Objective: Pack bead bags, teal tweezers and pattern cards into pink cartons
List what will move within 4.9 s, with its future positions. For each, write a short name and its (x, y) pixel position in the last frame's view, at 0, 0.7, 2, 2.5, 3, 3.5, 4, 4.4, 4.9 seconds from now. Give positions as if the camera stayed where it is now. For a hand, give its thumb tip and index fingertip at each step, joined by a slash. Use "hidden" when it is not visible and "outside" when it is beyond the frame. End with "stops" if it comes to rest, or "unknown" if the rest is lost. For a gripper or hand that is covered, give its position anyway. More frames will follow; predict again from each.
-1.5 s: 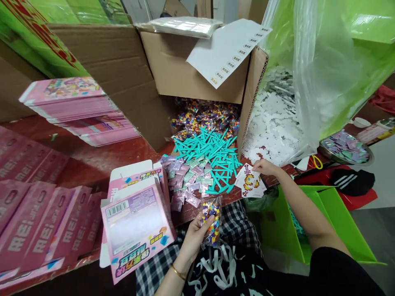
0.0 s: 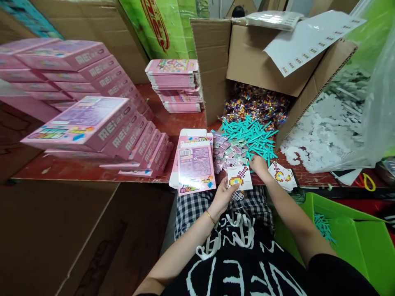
pink carton: (196, 167) (196, 167) (243, 176) (216, 215) (213, 217) (214, 216) (213, 220) (195, 204) (58, 111)
white pattern card: (239, 178) (230, 178) hidden hidden hidden hidden hidden hidden hidden
left hand: (240, 183)/(235, 177) (237, 187)/(229, 173) (195, 206)/(189, 193) (210, 209)/(204, 201) (199, 211)/(189, 192) (201, 192)/(193, 184) (204, 200)/(194, 194) (159, 215)/(156, 201) unknown
right hand: (250, 161)/(250, 161) (244, 182)/(236, 173) unknown

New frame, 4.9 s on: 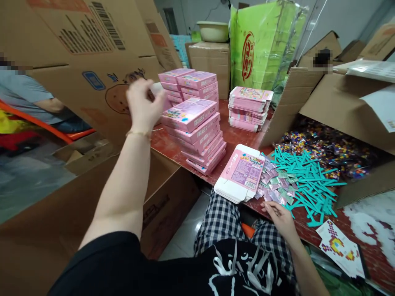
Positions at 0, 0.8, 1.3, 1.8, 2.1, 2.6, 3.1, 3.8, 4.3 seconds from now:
pink carton: (243, 172) (252, 171) (255, 239) (264, 239) (267, 243) (268, 236) (289, 258) (257, 214) (235, 174)
right hand: (266, 203)/(263, 201) (252, 166)/(255, 168) (271, 209)/(271, 217) (280, 208)/(278, 207) (284, 218)/(279, 215) (285, 238)/(292, 210) (340, 284)/(315, 273) (292, 166)/(288, 162) (357, 142)/(347, 147)

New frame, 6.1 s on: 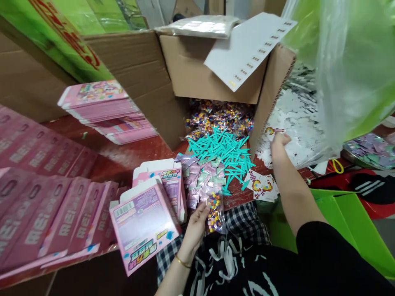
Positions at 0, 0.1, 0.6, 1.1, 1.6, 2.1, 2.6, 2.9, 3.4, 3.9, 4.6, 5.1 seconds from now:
pink carton: (144, 224) (144, 224) (144, 224) (144, 224) (144, 224) (144, 224) (146, 239) (170, 287) outside outside outside (99, 238)
bag of colourful beads: (214, 212) (211, 214) hidden hidden hidden (184, 216) hidden hidden hidden hidden hidden hidden
white pattern card: hidden (282, 132) (207, 213) (201, 212) (204, 213) (169, 218) (127, 209) (123, 262) hidden hidden hidden hidden
teal tweezers: hidden hidden hidden (231, 148) (200, 208) (170, 202) (120, 200) (134, 260) hidden hidden hidden hidden
left hand: (212, 206)/(213, 199) (209, 204)/(210, 198) (207, 214)/(206, 205) (205, 216)/(203, 208) (203, 211)/(206, 205) (166, 235)/(144, 223) (151, 239)/(106, 237) (160, 275)/(141, 259) (184, 278)/(170, 265) (175, 268)/(169, 277) (177, 269)/(176, 267) outside

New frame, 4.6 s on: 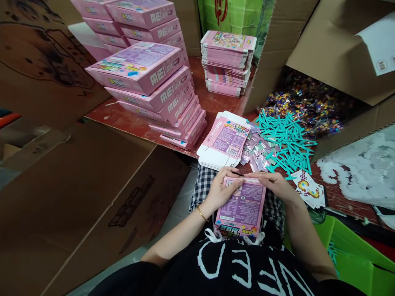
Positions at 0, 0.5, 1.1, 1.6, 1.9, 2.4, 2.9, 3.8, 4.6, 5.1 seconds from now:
pink carton: (241, 206) (215, 127) (130, 53) (94, 40) (100, 42) (82, 55) (105, 64) (187, 102) (181, 94) (159, 62)
stack of closed pink cartons: (164, 103) (164, 103) (164, 103) (160, 110) (164, 109) (137, 113) (136, 110) (161, 117) (152, 113) (134, 93)
left hand: (241, 178)/(237, 178) (176, 164)/(168, 157) (174, 147)/(151, 142) (184, 146)/(153, 138) (190, 149)/(156, 138) (170, 154)/(136, 142) (129, 152)/(150, 146) (93, 114)/(112, 119) (127, 130)/(120, 126) (83, 112)/(108, 114)
right hand: (256, 181)/(247, 177) (236, 100)/(235, 94) (147, 11)/(155, 24) (66, 17)/(88, 27) (93, 45)/(102, 52) (38, 47)/(48, 50) (46, 32)/(81, 55) (196, 103)/(197, 105) (184, 100)/(191, 103) (142, 26)/(151, 43)

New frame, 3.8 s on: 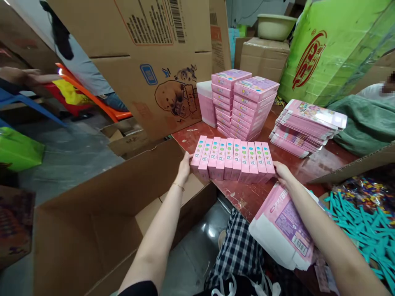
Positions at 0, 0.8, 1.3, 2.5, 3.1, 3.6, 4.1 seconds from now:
pink carton: (268, 161) (267, 155) (278, 141) (281, 98) (283, 93) stops
pink carton: (287, 226) (287, 226) (287, 226) (287, 226) (287, 226) (287, 226) (318, 224)
stack of closed pink cartons: (231, 160) (228, 155) (234, 148) (267, 126) (272, 121) stops
left hand: (192, 148)/(198, 152) (206, 166)/(201, 158) (189, 148)/(199, 150) (263, 149)/(249, 145) (266, 161)/(249, 149) (283, 204)/(272, 182) unknown
right hand: (269, 159)/(268, 160) (263, 156)/(266, 158) (295, 127)/(281, 129) (274, 92)/(268, 95) (337, 130)/(315, 132) unknown

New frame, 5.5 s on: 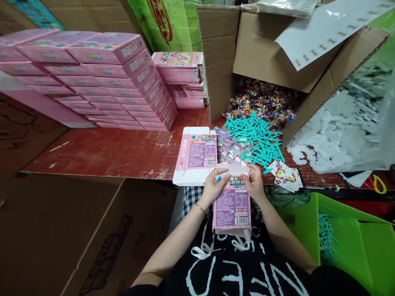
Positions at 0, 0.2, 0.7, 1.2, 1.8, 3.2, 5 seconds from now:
pink carton: (232, 202) (236, 206) (239, 205) (252, 184) (236, 207) (195, 156) (195, 156)
left hand: (230, 175)/(227, 175) (234, 179)/(223, 172) (241, 185)/(234, 179) (222, 188)/(205, 175) (223, 219)/(216, 203) (214, 183)/(209, 166) (252, 178)/(246, 172)
right hand: (242, 174)/(241, 171) (242, 177)/(243, 179) (248, 180)/(243, 177) (282, 196)/(275, 192) (234, 171)/(235, 168) unknown

